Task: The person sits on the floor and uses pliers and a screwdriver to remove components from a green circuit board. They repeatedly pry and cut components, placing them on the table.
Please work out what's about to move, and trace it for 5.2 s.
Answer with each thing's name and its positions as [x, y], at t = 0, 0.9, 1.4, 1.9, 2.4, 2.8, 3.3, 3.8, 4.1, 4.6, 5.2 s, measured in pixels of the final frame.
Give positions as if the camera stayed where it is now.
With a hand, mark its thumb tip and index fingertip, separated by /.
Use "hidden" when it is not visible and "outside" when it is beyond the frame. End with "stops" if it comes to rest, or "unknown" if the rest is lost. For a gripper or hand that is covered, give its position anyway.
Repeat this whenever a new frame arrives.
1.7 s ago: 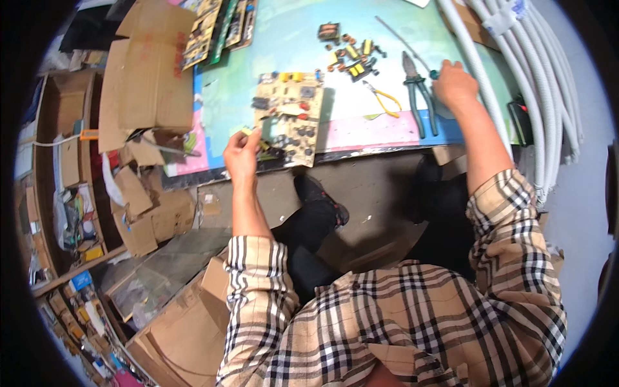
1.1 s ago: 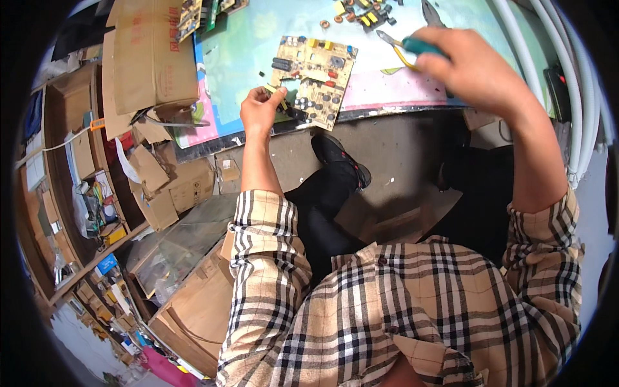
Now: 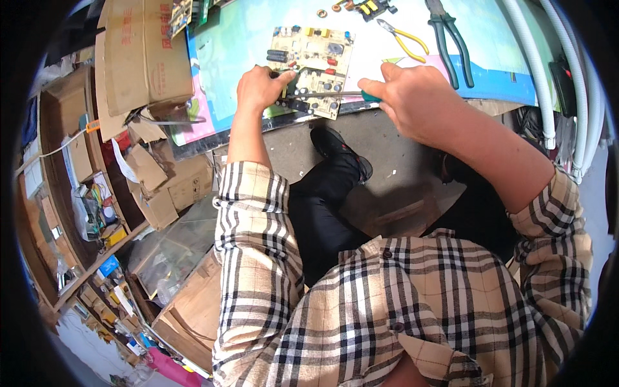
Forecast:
green and beige circuit board: [310, 71] [316, 60] [314, 58] [315, 63] [317, 67] [318, 67] [320, 66] [322, 64] [320, 68] [334, 52] [330, 55]
green-handled screwdriver: [346, 94] [335, 78] [314, 84] [304, 80] [284, 75] [316, 94] [333, 127] [329, 106] [340, 108] [343, 105] [347, 109]
left hand: [294, 73]/[271, 82] [302, 87]/[273, 98] [310, 85]/[279, 92] [319, 88]/[288, 94] [322, 89]/[289, 97] [322, 86]/[288, 96] [317, 90]/[290, 91] [319, 83]/[289, 87] [307, 82]/[285, 84] [309, 59]/[301, 60] [292, 61]/[288, 61]
right hand: [392, 96]/[371, 82] [383, 73]/[397, 60] [371, 73]/[387, 59] [363, 58]/[391, 45] [328, 35]/[369, 19] [384, 75]/[402, 63] [388, 125]/[402, 125] [398, 101]/[418, 99] [411, 107]/[426, 112] [388, 116]/[407, 113] [384, 124]/[402, 119]

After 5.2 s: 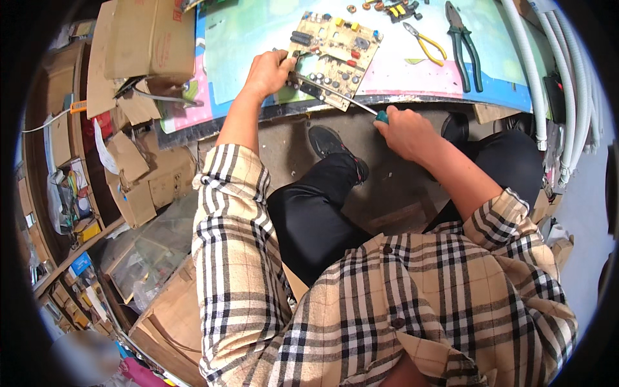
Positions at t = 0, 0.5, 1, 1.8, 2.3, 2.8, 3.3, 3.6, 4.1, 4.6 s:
green and beige circuit board: [331, 58] [318, 56] [315, 64] [320, 63] [340, 74] [250, 53] [203, 38] [218, 31] [236, 35] [251, 29]
green-handled screwdriver: [350, 101] [393, 75] [461, 12] outside stops
yellow-handled cutting pliers: [425, 43] [425, 43] [425, 43] [403, 38] [422, 8] [419, 5] [304, 73] [303, 83] [301, 100] [301, 91]
left hand: [295, 59]/[290, 60] [278, 62]/[269, 65] [292, 78]/[279, 84] [304, 105]/[293, 91] [304, 106]/[293, 76] [242, 94]/[243, 63] [207, 84]/[227, 50] [204, 72]/[229, 44] [222, 68]/[241, 50] [224, 67]/[262, 48]
right hand: [379, 125]/[395, 123] [399, 118]/[412, 113] [457, 34]/[466, 34] [404, 48]/[406, 39] [403, 13]/[405, 20] [390, 23]/[396, 40] [308, 99]/[317, 100] [312, 106]/[315, 99] [299, 124]/[313, 127] [292, 113]/[303, 138]

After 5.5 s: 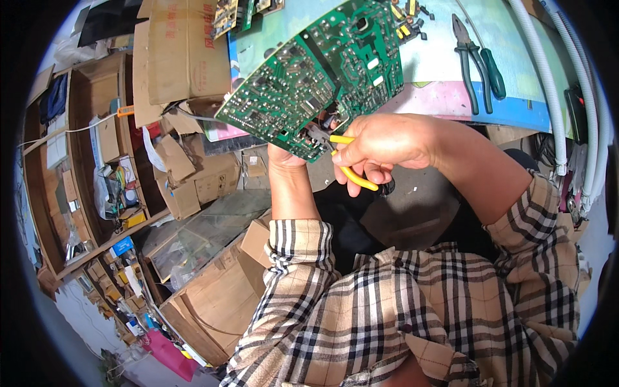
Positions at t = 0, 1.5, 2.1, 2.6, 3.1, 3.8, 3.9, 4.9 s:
green and beige circuit board: [314, 77] [320, 76] [292, 67] [295, 77] [307, 82] [334, 90] [336, 90] [306, 82]
yellow-handled cutting pliers: [341, 153] [333, 133] [336, 133] [335, 153] [335, 160] [338, 147] [338, 145] [333, 151]
left hand: [278, 111]/[301, 90] [280, 98]/[314, 95] [265, 102]/[286, 82] [256, 113]/[278, 88] [263, 115]/[286, 96] [277, 112]/[297, 101] [287, 113]/[305, 102] [274, 109]/[301, 97]
right hand: [336, 159]/[347, 181] [319, 136]/[333, 158] [316, 137]/[334, 160] [327, 160]/[345, 173] [324, 166]/[341, 186] [334, 158]/[359, 171] [334, 157]/[357, 171] [314, 151]/[332, 166]

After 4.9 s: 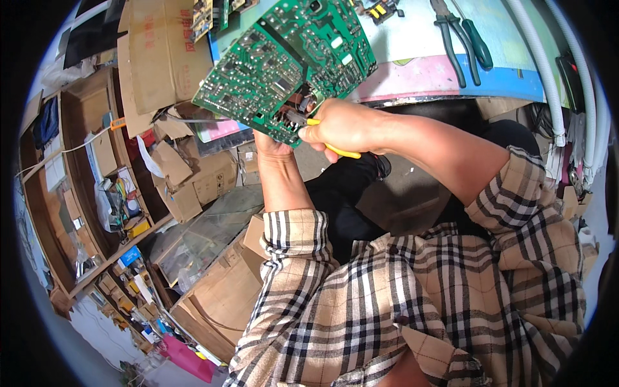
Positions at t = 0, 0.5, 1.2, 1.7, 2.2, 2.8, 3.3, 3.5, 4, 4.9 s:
green and beige circuit board: [288, 66] [270, 54] [318, 70] [266, 51] [306, 45] [336, 53] [338, 54] [335, 54] [345, 49] [345, 57]
yellow-handled cutting pliers: [319, 132] [313, 125] [322, 118] [324, 107] [355, 46] [380, 53] [381, 51] [377, 56] [387, 41] [380, 42]
left hand: [258, 95]/[284, 81] [245, 92]/[276, 70] [277, 86]/[290, 76] [252, 82]/[270, 67] [286, 64]/[303, 68] [329, 72]/[333, 69] [333, 67]/[334, 69] [330, 62]/[330, 77] [341, 91]/[329, 59] [359, 95]/[342, 72]
right hand: [299, 133]/[319, 147] [292, 130]/[312, 147] [320, 121]/[339, 126] [306, 108]/[323, 124] [323, 74]/[359, 66] [358, 68]/[366, 72] [360, 65]/[369, 67] [358, 69]/[368, 70] [364, 56]/[373, 61] [366, 57]/[375, 56]

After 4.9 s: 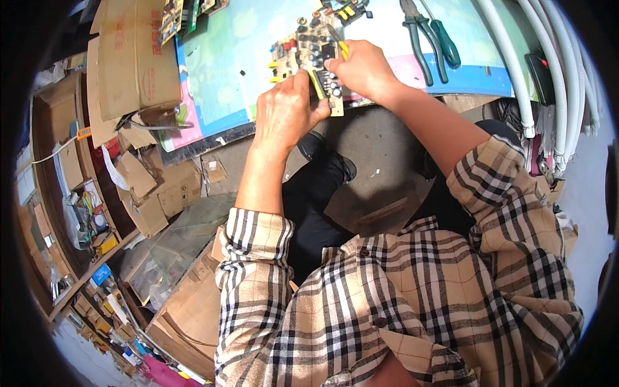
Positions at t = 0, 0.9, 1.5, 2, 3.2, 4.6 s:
green and beige circuit board: [308, 64] [287, 79] [258, 75] [258, 85] [261, 91] [280, 90]
yellow-handled cutting pliers: [343, 48] [278, 53] [311, 26] [295, 78] [299, 78] [293, 64]
left hand: [321, 102]/[304, 80] [288, 109]/[274, 87] [226, 81]/[232, 80] [223, 86]/[240, 91] [243, 97]/[245, 102] [235, 115]/[260, 106]
right hand: [328, 64]/[338, 63] [286, 74]/[293, 68] [298, 35]/[315, 35] [291, 98]/[293, 72] [306, 80]/[294, 73] [300, 63]/[294, 54]

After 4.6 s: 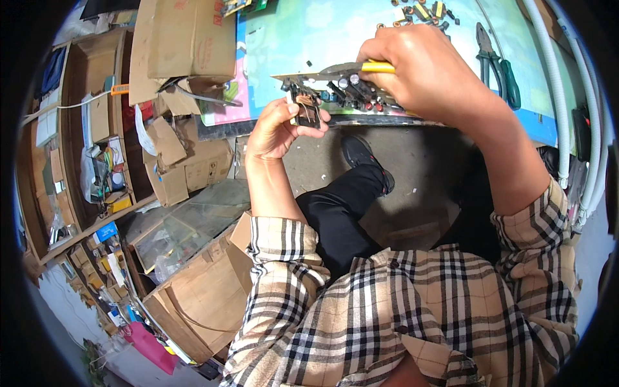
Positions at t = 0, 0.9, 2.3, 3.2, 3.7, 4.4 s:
green and beige circuit board: [346, 89] [367, 87] [394, 92] [365, 93] [373, 105] [379, 116]
yellow-handled cutting pliers: [368, 68] [379, 57] [394, 51] [383, 90] [410, 114] [428, 140]
left hand: [294, 104]/[317, 100] [305, 96]/[334, 94] [385, 102]/[364, 79] [385, 120]/[344, 100] [390, 126]/[348, 106] [394, 149]/[377, 134]
right hand: [376, 68]/[372, 58] [381, 66]/[388, 63] [382, 57]/[381, 49] [377, 95]/[368, 84] [394, 112]/[384, 96] [412, 135]/[398, 119]

